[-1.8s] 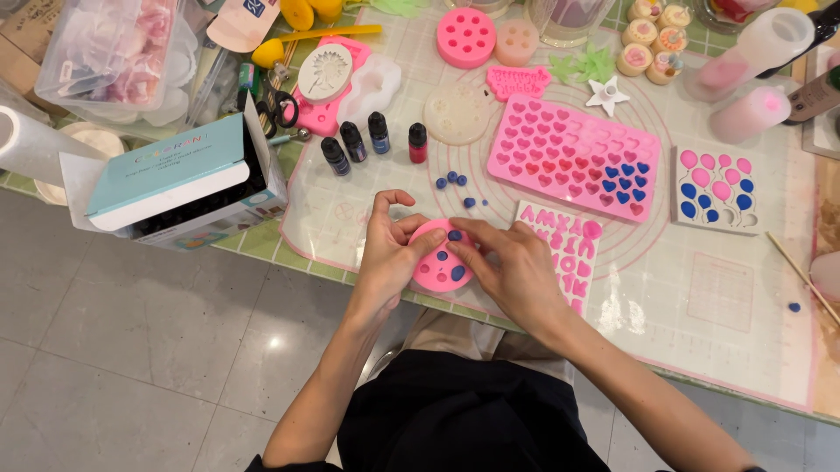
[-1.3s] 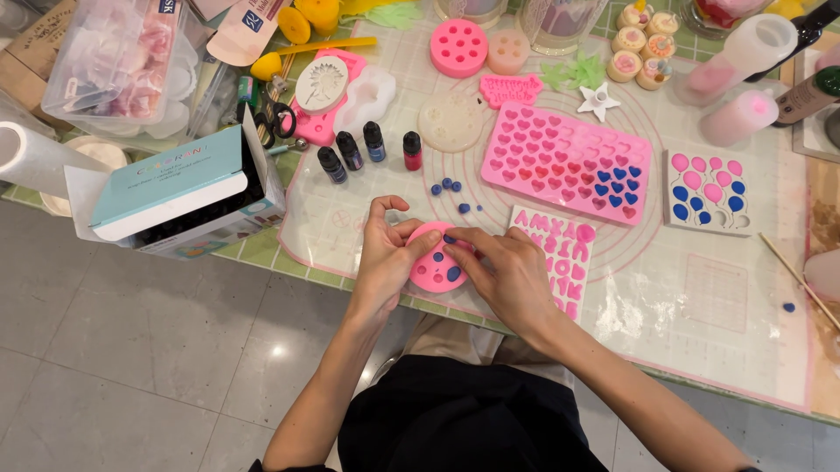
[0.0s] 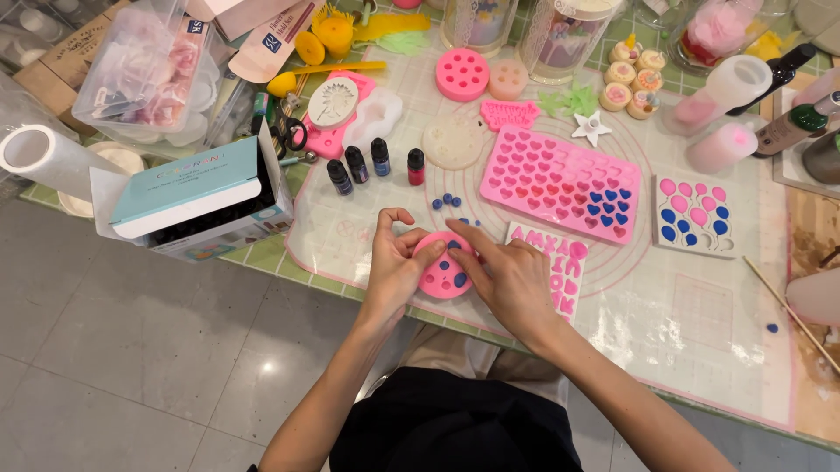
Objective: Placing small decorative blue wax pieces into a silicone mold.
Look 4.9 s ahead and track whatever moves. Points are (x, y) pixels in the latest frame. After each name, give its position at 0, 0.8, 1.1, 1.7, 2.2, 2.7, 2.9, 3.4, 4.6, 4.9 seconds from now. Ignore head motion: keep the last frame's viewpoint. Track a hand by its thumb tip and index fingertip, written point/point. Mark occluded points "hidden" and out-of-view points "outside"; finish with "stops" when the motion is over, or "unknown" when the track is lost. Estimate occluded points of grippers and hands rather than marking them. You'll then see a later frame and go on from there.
small blue wax berry: (453, 245) (465, 240) (477, 241) (462, 222) (455, 219) (457, 228) (465, 228) (470, 229) (487, 242) (487, 246)
left hand: (441, 242)/(414, 220) (441, 238)/(412, 219) (439, 240)/(414, 217) (457, 227)/(455, 214) (445, 222)/(440, 198) (444, 224)/(441, 201) (451, 228)/(447, 206) (458, 231)/(450, 206) (478, 245)/(468, 222) (476, 242)/(463, 219)
right hand: (455, 255)/(454, 225) (463, 254)/(465, 231) (474, 253)/(478, 228) (464, 241)/(465, 187) (462, 233)/(458, 208) (465, 239)/(460, 215) (473, 237)/(469, 216) (483, 236)/(477, 214) (493, 246)/(479, 228) (493, 249)/(485, 236)

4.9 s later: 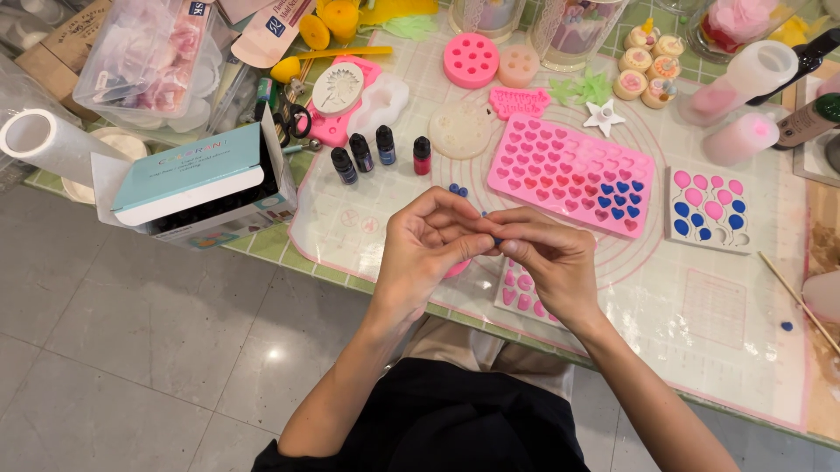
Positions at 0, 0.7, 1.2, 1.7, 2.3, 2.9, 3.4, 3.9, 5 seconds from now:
small blue wax berry: (496, 241) (504, 247) (506, 250) (510, 251) hidden hidden (518, 250) (521, 262) (530, 273)
left hand: (485, 237)/(472, 213) (492, 244)/(484, 228) (495, 247)/(491, 235) (494, 253)/(495, 234) (492, 243)/(494, 225) (499, 248)/(494, 221) (512, 261)/(503, 223) (513, 268)/(509, 232) (522, 276)/(530, 259)
right hand: (503, 244)/(495, 231) (513, 250)/(514, 239) (516, 258)/(511, 242) (519, 258)/(518, 245) (511, 249)/(508, 235) (509, 258)/(506, 244) (533, 254)/(504, 241) (533, 262)/(507, 248) (548, 271)/(518, 266)

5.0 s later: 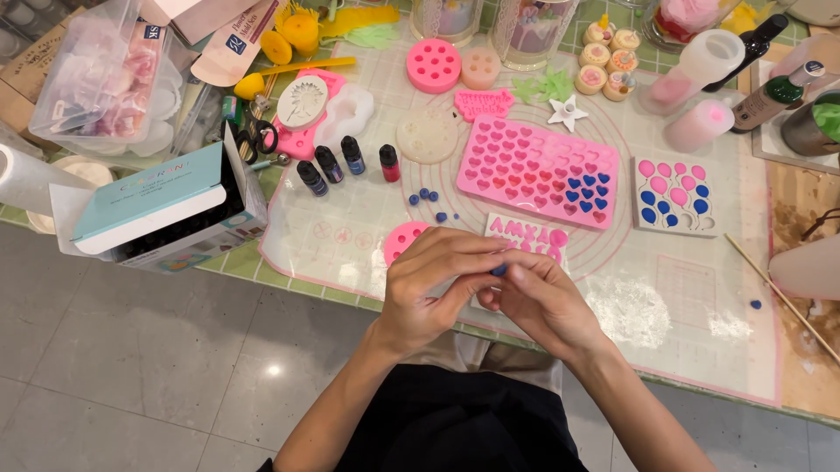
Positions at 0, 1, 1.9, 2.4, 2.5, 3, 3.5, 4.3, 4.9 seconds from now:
small blue wax berry: (500, 270) (485, 269) (484, 268) (490, 273) (489, 274) (488, 276) (481, 284) (488, 294) (490, 301)
left hand: (492, 274)/(496, 256) (476, 277)/(480, 253) (472, 275)/(477, 262) (482, 276)/(481, 265) (481, 279)/(475, 260) (481, 282)/(482, 261) (480, 286)/(482, 267) (487, 290)/(485, 277) (480, 296)/(478, 282)
right hand: (519, 267)/(491, 263) (505, 262)/(475, 274) (496, 274)/(468, 262) (500, 282)/(480, 258) (500, 281)/(482, 248) (500, 280)/(489, 266) (501, 281)/(473, 277) (503, 295)/(472, 289) (492, 315)/(491, 290)

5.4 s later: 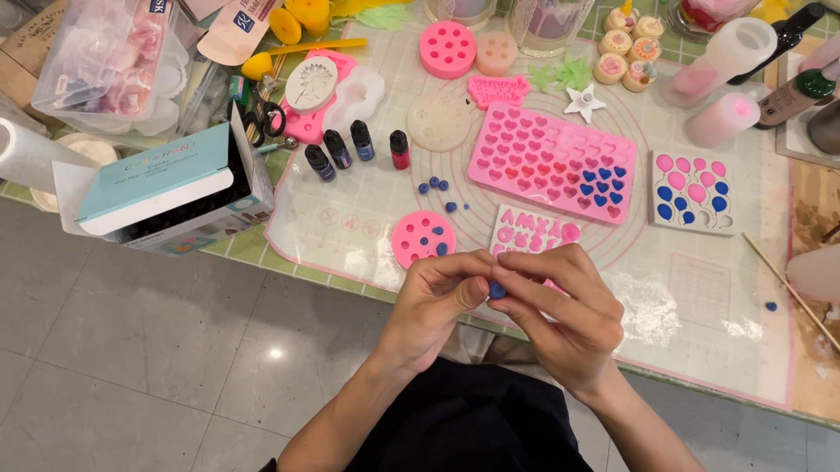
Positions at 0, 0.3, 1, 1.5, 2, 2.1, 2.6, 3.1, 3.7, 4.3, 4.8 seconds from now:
small blue wax berry: (496, 290) (495, 290) (494, 277) (500, 278) (494, 265) (492, 263) (492, 271) (532, 294) (523, 266) (513, 273) (528, 274)
left hand: (485, 290)/(504, 281) (483, 286)/(496, 282) (472, 267)/(499, 275) (476, 273)/(497, 273) (472, 262)/(497, 265) (470, 262)/(498, 263) (470, 266)/(498, 268) (532, 311)/(531, 275) (514, 282)/(525, 247) (517, 282)/(508, 264) (522, 278)/(525, 253)
right hand: (491, 300)/(502, 269) (489, 297)/(499, 268) (495, 289)/(494, 257) (495, 289)/(495, 259) (495, 281)/(498, 237) (494, 276)/(506, 239) (493, 286)/(497, 243) (554, 295)/(526, 285) (541, 258)/(506, 267) (523, 272)/(505, 272) (541, 264)/(495, 259)

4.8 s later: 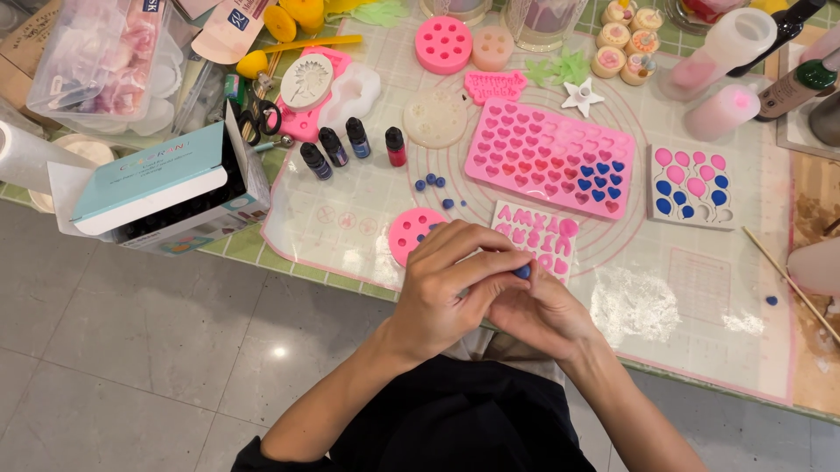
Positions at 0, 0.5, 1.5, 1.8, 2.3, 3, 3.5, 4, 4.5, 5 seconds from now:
small blue wax berry: (522, 271) (409, 191) (403, 192) stops
small blue wax berry: (420, 185) (420, 185) (473, 217) (482, 238) (500, 260) hidden hidden (518, 277) (509, 269) (518, 280)
left hand: (518, 275)/(520, 251) (408, 202)/(409, 186) (467, 217)/(475, 211) (479, 241)/(483, 237) (496, 266)/(500, 254) (508, 307)/(532, 278) (512, 315)/(533, 282) (515, 288)/(515, 261) (511, 282)/(507, 255) (516, 290)/(521, 268)
right hand: (538, 261)/(492, 256) (606, 236)/(583, 234) (481, 227)/(474, 195) (487, 243)/(480, 224) (504, 259)/(501, 246) (556, 300)/(539, 294) (563, 311)/(532, 297) (540, 273)/(512, 266) (540, 261)/(501, 266) (537, 280)/(514, 271)

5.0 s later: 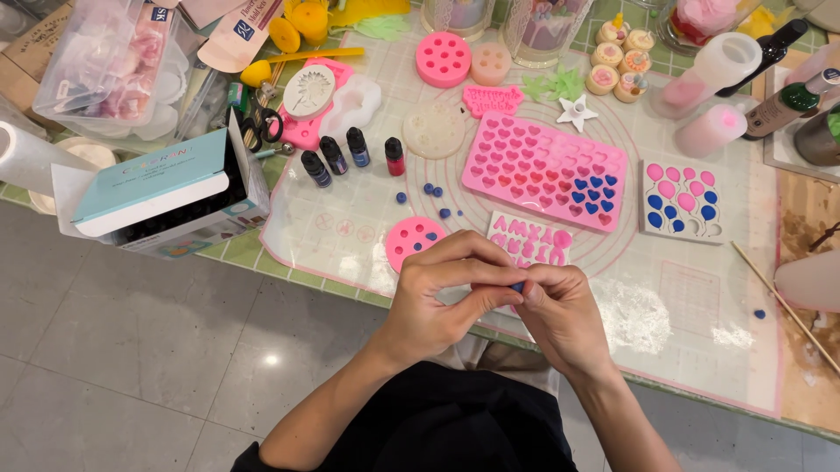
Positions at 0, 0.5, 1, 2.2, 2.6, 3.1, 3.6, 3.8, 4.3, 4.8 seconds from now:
small blue wax berry: (517, 286) (524, 275) (529, 280) (524, 282) (530, 287) (532, 286) (526, 260) (529, 253) (543, 251) (541, 258)
left hand: (513, 297)/(519, 275) (513, 284)/(526, 253) (527, 296)/(535, 258) (514, 289)/(528, 266) (528, 300)/(530, 273) (526, 296)/(540, 272) (515, 267)/(532, 248) (522, 261)/(533, 243) (537, 263)/(547, 237) (537, 269)/(547, 246)
right hand: (533, 287)/(511, 278) (536, 273)/(506, 264) (550, 274)/(516, 270) (540, 281)/(506, 273) (559, 286)/(512, 278) (546, 287)/(511, 275) (544, 262)/(514, 261) (543, 254)/(511, 251) (559, 256)/(535, 252) (556, 261)/(533, 250)

